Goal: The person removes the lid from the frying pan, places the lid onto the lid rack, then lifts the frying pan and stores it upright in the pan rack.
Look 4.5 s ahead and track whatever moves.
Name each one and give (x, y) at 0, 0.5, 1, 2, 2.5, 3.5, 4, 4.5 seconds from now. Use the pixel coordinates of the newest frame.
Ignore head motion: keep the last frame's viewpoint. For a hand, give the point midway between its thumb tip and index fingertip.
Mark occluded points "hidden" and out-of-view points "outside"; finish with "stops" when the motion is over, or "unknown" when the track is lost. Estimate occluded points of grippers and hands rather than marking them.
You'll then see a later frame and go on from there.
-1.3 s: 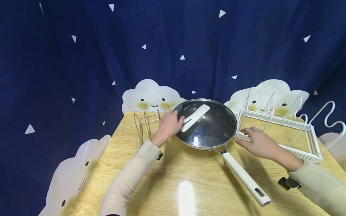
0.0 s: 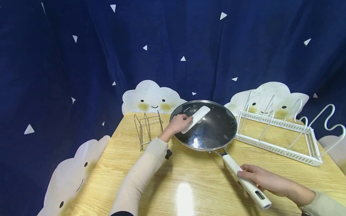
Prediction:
glass lid with white handle: (204, 124) (204, 124) (204, 124) (203, 125) (203, 125) (201, 108) (190, 100) (172, 91)
left hand: (192, 119) (195, 119) (196, 123) (196, 125) (196, 126) (194, 117) (187, 114) (175, 110)
right hand: (239, 173) (237, 173) (237, 173) (237, 174) (238, 177) (240, 164) (237, 139) (225, 131)

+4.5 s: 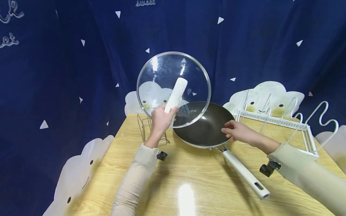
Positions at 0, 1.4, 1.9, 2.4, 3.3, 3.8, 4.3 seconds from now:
glass lid with white handle: (174, 90) (135, 83) (126, 84) (125, 85) (130, 92) (134, 97) (136, 100)
left hand: (177, 108) (148, 106) (142, 106) (141, 108) (143, 110) (145, 113) (147, 114)
right hand: (224, 128) (185, 125) (176, 121) (169, 117) (163, 121) stops

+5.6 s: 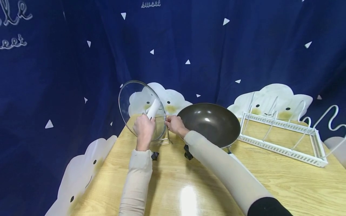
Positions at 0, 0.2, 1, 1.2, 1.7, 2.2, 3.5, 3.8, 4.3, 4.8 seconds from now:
left hand: (152, 119) (152, 119) (154, 121) (155, 121) (155, 122) (155, 121) (181, 118) (191, 126) (209, 148) (224, 161)
right hand: (167, 123) (167, 123) (167, 123) (167, 123) (167, 123) (167, 123) (203, 119) (215, 124) (231, 138) (243, 155)

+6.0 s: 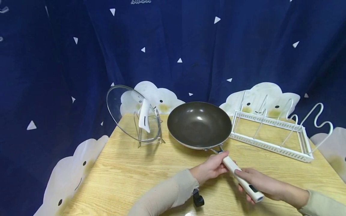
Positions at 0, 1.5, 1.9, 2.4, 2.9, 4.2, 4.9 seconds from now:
left hand: (232, 154) (226, 156) (223, 156) (220, 158) (216, 158) (211, 156) (213, 156)
right hand: (237, 176) (226, 178) (221, 179) (215, 179) (208, 178) (199, 174) (200, 174)

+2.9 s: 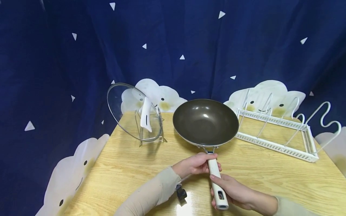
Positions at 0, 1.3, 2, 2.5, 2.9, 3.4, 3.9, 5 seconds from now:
frying pan with white handle: (205, 123) (205, 123) (205, 122) (205, 123) (205, 122) (205, 121) (206, 113) (209, 94)
left hand: (219, 158) (214, 156) (217, 156) (218, 155) (218, 156) (220, 156) (223, 153) (229, 140)
right hand: (212, 179) (203, 175) (203, 175) (204, 177) (205, 180) (207, 183) (210, 182) (222, 175)

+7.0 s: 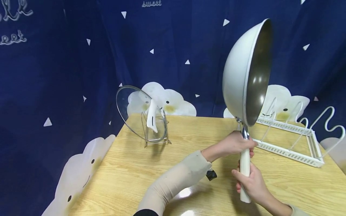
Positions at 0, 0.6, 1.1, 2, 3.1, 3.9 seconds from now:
frying pan with white handle: (247, 76) (269, 76) (275, 81) (279, 86) (282, 89) (275, 100)
left hand: (255, 148) (267, 151) (270, 152) (273, 151) (277, 149) (273, 150)
right hand: (235, 168) (245, 170) (247, 172) (251, 173) (257, 173) (255, 173)

